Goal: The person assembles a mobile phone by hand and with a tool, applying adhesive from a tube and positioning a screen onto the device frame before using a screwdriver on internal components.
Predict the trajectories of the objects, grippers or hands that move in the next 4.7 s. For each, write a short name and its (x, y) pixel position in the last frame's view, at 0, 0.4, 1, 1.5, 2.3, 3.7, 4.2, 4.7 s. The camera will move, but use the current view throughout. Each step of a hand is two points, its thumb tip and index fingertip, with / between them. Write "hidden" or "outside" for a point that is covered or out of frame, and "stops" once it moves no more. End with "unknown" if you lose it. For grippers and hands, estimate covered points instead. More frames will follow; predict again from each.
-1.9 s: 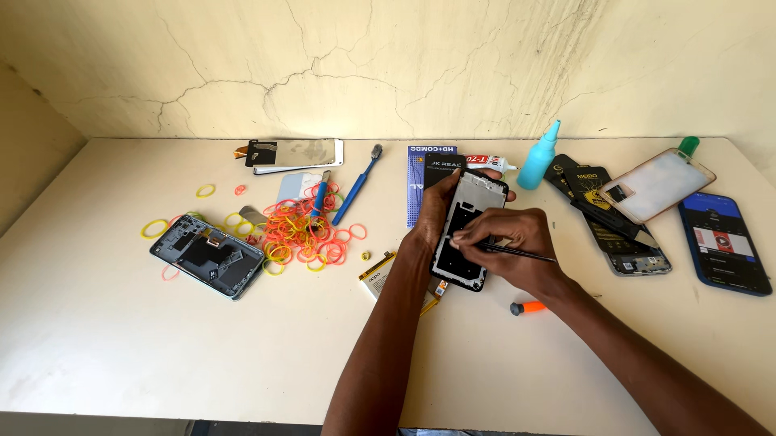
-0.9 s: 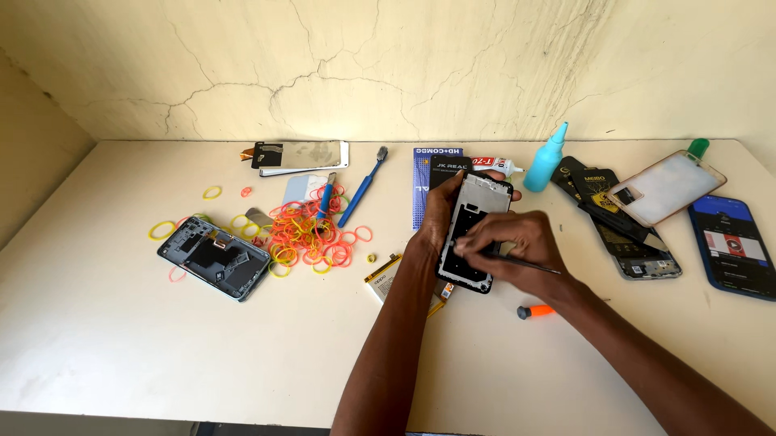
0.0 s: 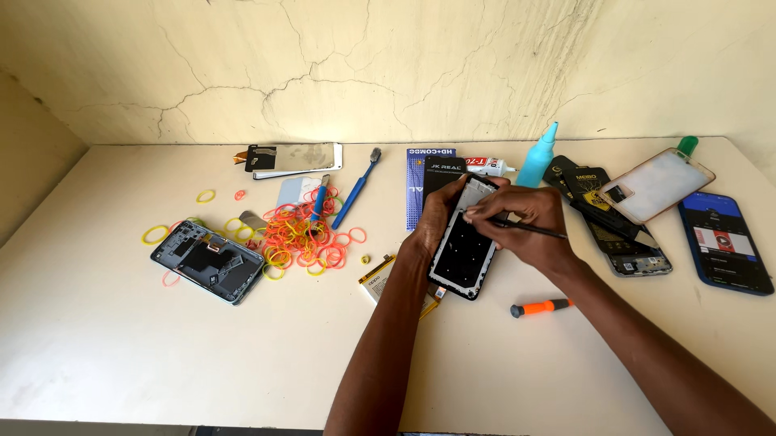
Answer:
phone frame with black and silver plate: (468, 237) (470, 241) (471, 244) (473, 242) (472, 236) (494, 212) (495, 225) (366, 140)
thin black scraping tool: (524, 226) (531, 220) (530, 220) (541, 213) (546, 215) (544, 206) (538, 218) (474, 189)
left hand: (462, 175)/(495, 184) (466, 179)/(494, 193) (466, 178)/(496, 191) (468, 179)/(498, 196) (459, 176)/(501, 181) (468, 168)/(487, 174) (464, 184)/(509, 198) (331, 160)/(336, 119)
right hand: (469, 234)/(471, 231) (482, 212)/(482, 211) (490, 195)/(490, 193) (493, 191)/(496, 188) (501, 189)/(501, 188) (496, 184)/(499, 182) (485, 209)/(489, 205) (471, 192)/(471, 177)

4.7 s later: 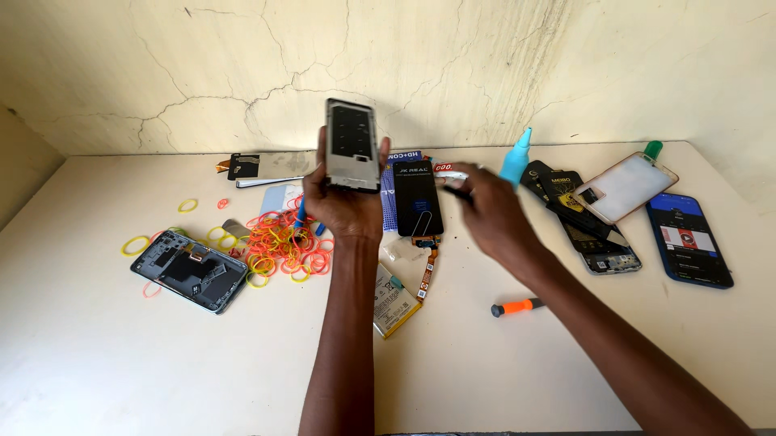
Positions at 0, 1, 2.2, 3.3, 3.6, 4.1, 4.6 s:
phone frame with black and silver plate: (352, 145) (286, 151) (452, 220) (464, 209) (462, 206) (457, 199) (457, 195)
thin black scraping tool: (457, 193) hidden (481, 225) (472, 235) (471, 235) (473, 230) (471, 236)
black replacement screen with flex cable: (417, 199) (363, 188) (350, 197) stops
blue HD+COMBO packaging sleeve: (390, 190) (347, 164) (321, 194) stops
left hand: (318, 164)/(322, 125) (267, 189)/(253, 127) (427, 183)/(460, 190) (426, 177)/(472, 170) (425, 176)/(472, 168) (424, 177)/(458, 162) (428, 180)/(456, 158)
right hand: (455, 195)/(455, 181) (374, 218)/(392, 177) (431, 229)/(426, 217) (426, 237)/(430, 231) (427, 236)/(431, 230) (430, 223)/(432, 219) (437, 220)/(439, 217)

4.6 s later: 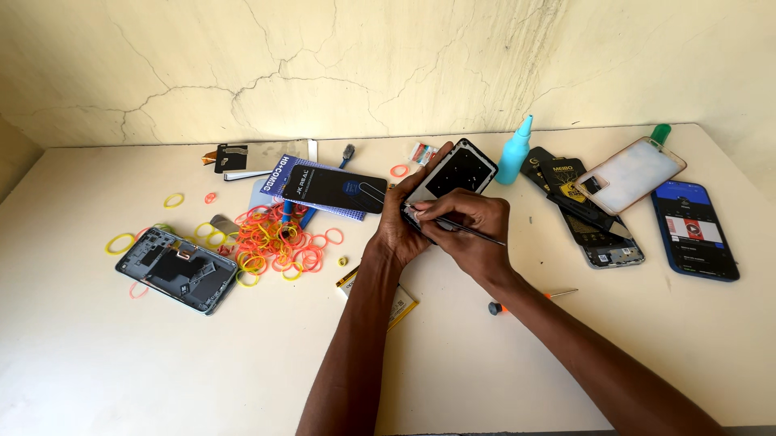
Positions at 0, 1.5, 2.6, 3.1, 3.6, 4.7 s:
phone frame with black and silver plate: (450, 185) (449, 198) (454, 204) (458, 201) (451, 195) (447, 187)
thin black scraping tool: (464, 229) (511, 196) (535, 181) (538, 178) (506, 190) (691, 217)
left hand: (420, 170)/(449, 146) (435, 175)/(466, 148) (439, 175)/(466, 154) (438, 176)/(467, 155) (431, 171)/(459, 151) (429, 168)/(453, 142)
right hand: (429, 212)/(431, 210) (469, 181)/(472, 179) (489, 164)/(492, 163) (485, 167)/(489, 166) (455, 180)/(459, 179) (703, 212)/(670, 194)

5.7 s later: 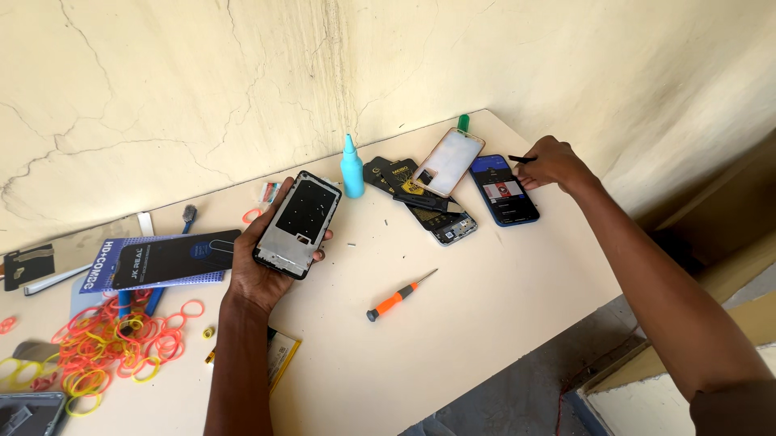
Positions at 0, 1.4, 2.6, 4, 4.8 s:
thin black scraping tool: (521, 159) (505, 161) (504, 171) (502, 177) (503, 187)
right hand: (512, 175)/(520, 173) (506, 188)/(505, 183) (501, 182)/(521, 172) (501, 193)/(517, 179) (507, 198)/(526, 185)

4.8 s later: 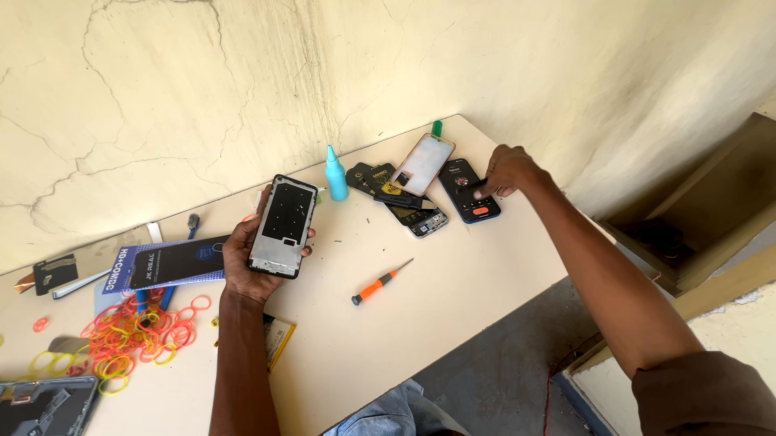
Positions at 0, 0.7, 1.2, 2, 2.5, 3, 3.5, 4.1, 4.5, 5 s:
phone frame with black and silver plate: (284, 226) (273, 230) (279, 230) (285, 230) (287, 236) (288, 238) (286, 238) (290, 244) (289, 250) (309, 252)
thin black scraping tool: (475, 184) (326, 223) (302, 259) (307, 253) (325, 204) (333, 204) (335, 200) (332, 208) (327, 214) (316, 227)
left hand: (257, 216)/(273, 181) (242, 216)/(257, 186) (256, 221)/(270, 188) (257, 220)/(273, 193) (264, 216)/(293, 206) (266, 216)/(291, 196) (266, 217)/(288, 195) stops
right hand: (479, 194)/(496, 181) (279, 244)/(286, 240) (262, 273)/(258, 266) (273, 255)/(269, 250) (292, 210)/(292, 208) (300, 202)/(301, 200) (297, 199)/(299, 197) (295, 208)/(295, 205) (289, 209)/(290, 205) (279, 225)/(277, 219)

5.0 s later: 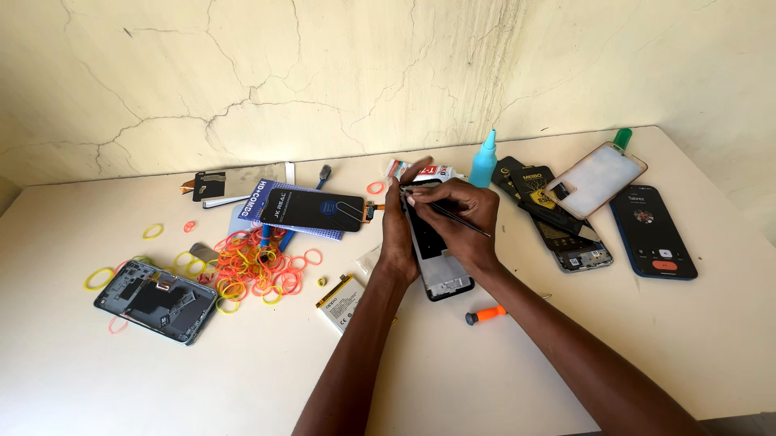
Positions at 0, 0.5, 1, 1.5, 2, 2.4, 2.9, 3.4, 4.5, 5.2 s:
phone frame with black and silver plate: (435, 240) (431, 240) (433, 240) (437, 239) (436, 238) (438, 239) (439, 240) (437, 240) (410, 242) (326, 218)
thin black scraping tool: (456, 218) (447, 230) (451, 228) (465, 216) (470, 215) (473, 216) (473, 213) (464, 218) (439, 207) (363, 188)
left hand: (390, 180)/(429, 168) (383, 198)/(411, 164) (385, 201)/(419, 170) (388, 202)/(423, 171) (388, 200)/(424, 172) (388, 201)/(425, 172) (389, 201)/(425, 172) (388, 200)/(424, 172) (352, 199)/(391, 173) (278, 189)/(320, 160)
right hand: (418, 203)/(418, 197) (408, 216)/(409, 209) (416, 214)/(416, 207) (430, 200)/(433, 194) (433, 196)/(436, 193) (431, 198)/(434, 194) (432, 199)/(434, 194) (429, 199)/(432, 197) (403, 196)/(408, 193) (339, 185)/(345, 186)

